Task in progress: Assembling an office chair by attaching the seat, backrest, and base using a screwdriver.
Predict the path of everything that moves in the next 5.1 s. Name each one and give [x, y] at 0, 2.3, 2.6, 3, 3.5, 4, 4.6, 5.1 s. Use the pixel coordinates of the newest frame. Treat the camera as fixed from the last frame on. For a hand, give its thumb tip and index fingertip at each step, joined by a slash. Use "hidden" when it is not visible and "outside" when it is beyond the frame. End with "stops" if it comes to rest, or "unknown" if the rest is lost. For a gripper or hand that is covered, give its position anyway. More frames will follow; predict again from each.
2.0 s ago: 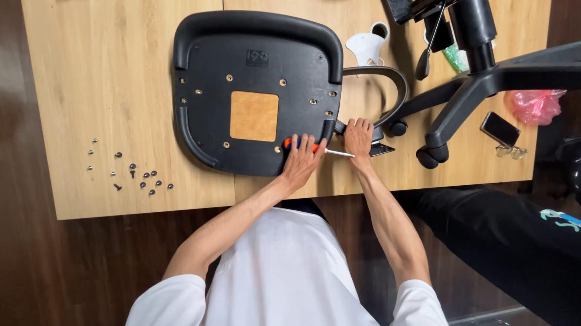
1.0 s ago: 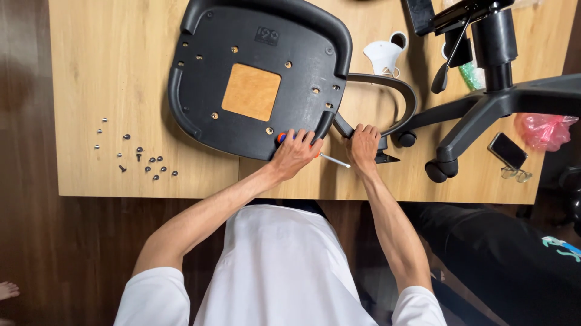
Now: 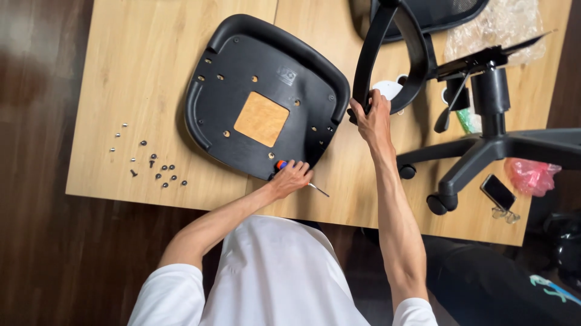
black chair seat: [266, 100] [228, 83] [228, 83] [243, 84] [253, 101] [251, 95] [244, 90] [242, 87]
black loop armrest: [392, 56] outside stops
orange-handled screwdriver: [302, 179] hidden outside [158, 42] [160, 94] [159, 119] [159, 129] [150, 116]
right hand: [351, 102]/[366, 98] outside outside [326, 59]/[338, 55] [307, 131]/[319, 120] [311, 119]/[318, 112] [310, 123]/[320, 120] [306, 122]/[315, 120]

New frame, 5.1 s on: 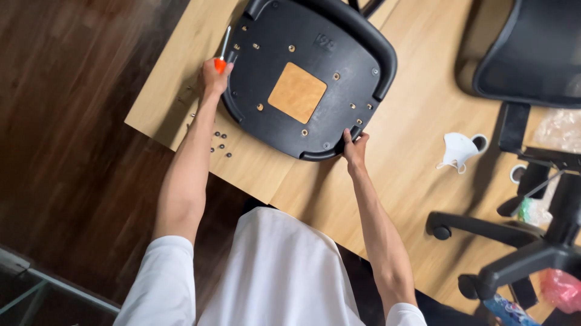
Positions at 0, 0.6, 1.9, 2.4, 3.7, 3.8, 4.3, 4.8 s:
black chair seat: [306, 74] [308, 69] [279, 5] stops
orange-handled screwdriver: [221, 63] [222, 55] [525, 183] outside [515, 212] [511, 212] [516, 194] [485, 150]
wheeled chair base with backrest: [563, 208] [563, 208] [563, 208] [478, 167] [408, 119] [396, 117] [367, 113] [341, 126]
left hand: [232, 64]/[223, 68] [232, 54]/[222, 45] [498, 197]/[535, 166] [441, 233]/[472, 207] [509, 137]/[528, 115] [522, 135]/[550, 111] [525, 112]/[514, 109] [499, 99]/[486, 95]
right hand: [346, 129]/[355, 132] [346, 124]/[356, 128] [514, 184]/[507, 180] outside [501, 208]/[504, 215] [498, 207]/[499, 214] [506, 189]/[499, 194] [481, 143]/[476, 143]

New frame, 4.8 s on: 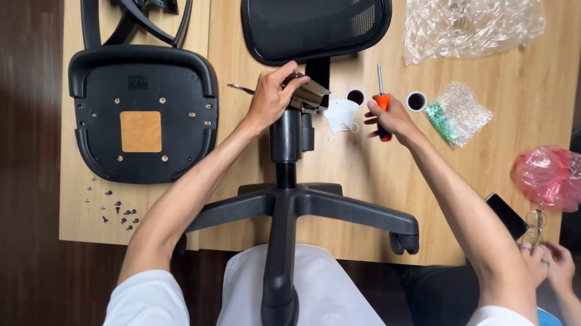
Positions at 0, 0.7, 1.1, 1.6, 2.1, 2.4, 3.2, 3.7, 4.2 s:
orange-handled screwdriver: [382, 102] [315, 94] [335, 83] [358, 84] [347, 68] [363, 73] [349, 55] [309, 44] [341, 97]
wheeled chair base with backrest: [285, 149] [268, 153] [256, 153] [259, 151] [257, 149] [262, 148] [284, 153] [279, 153] [288, 155]
left hand: [307, 77]/[295, 82] [277, 79]/[269, 84] [237, 84]/[233, 91] [230, 89]/[228, 94] [214, 92]/[214, 100] [218, 90]/[216, 94] [264, 110]/[259, 115] [263, 114]/[260, 114] [246, 166]/[251, 160]
right hand: [369, 101]/[373, 100] [306, 105]/[309, 97] [325, 92]/[332, 84] [352, 96]/[362, 89] [344, 74]/[352, 65] [351, 72]/[357, 79] [334, 49]/[345, 62] [295, 41]/[308, 51] [323, 103]/[342, 107]

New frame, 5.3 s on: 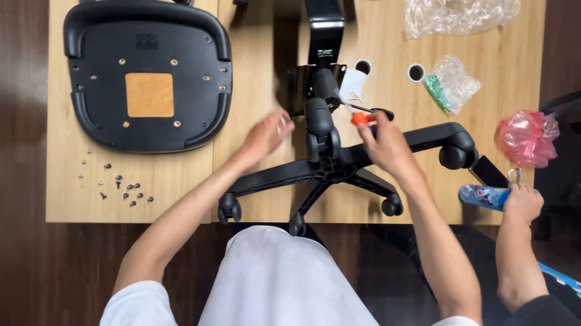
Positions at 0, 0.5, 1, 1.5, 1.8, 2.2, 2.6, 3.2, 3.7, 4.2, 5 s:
orange-handled screwdriver: [360, 119] [352, 140] [351, 142] [349, 138] [355, 142] [359, 146] [361, 146] [361, 158] [357, 165] [364, 169] [365, 165]
wheeled chair base with backrest: [318, 113] [330, 112] [328, 116] [324, 117] [330, 121] [347, 126] [350, 122] [343, 132] [333, 143] stops
left hand: [292, 126]/[287, 122] [337, 44]/[330, 16] [348, 46]/[345, 17] [346, 45]/[345, 18] [351, 52]/[351, 27] [383, 119]/[376, 126] [353, 134]/[344, 150] [344, 157]/[337, 176] [350, 103]/[347, 94] [348, 78]/[350, 53] [343, 78]/[347, 51]
right hand: [358, 124]/[367, 120] [353, 144]/[357, 144] [354, 145]/[355, 148] [350, 145]/[360, 141] [356, 144]/[359, 147] [357, 144]/[354, 163] [359, 144]/[358, 163] [358, 158]/[366, 166] [356, 167]/[363, 177] [362, 177]/[379, 175] [366, 173]/[380, 180]

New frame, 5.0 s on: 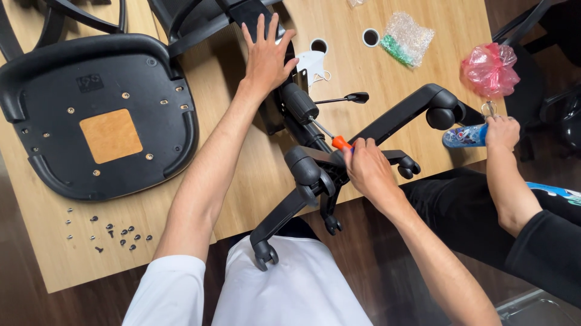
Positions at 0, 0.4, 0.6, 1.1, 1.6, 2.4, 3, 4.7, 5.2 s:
left hand: [296, 60]/[292, 32] [293, 59]/[291, 31] [290, 59]/[290, 31] [289, 59]/[289, 31] stops

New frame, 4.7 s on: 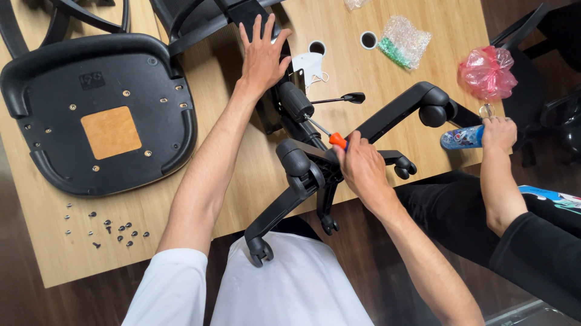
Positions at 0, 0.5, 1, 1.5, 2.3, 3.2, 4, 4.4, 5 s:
left hand: [288, 59]/[288, 31] [287, 59]/[287, 32] [288, 59]/[287, 31] [286, 60]/[288, 32] [292, 75]/[294, 53] [300, 125]/[307, 91] [287, 118]/[308, 88] [285, 111]/[303, 90] [295, 123]/[310, 93]

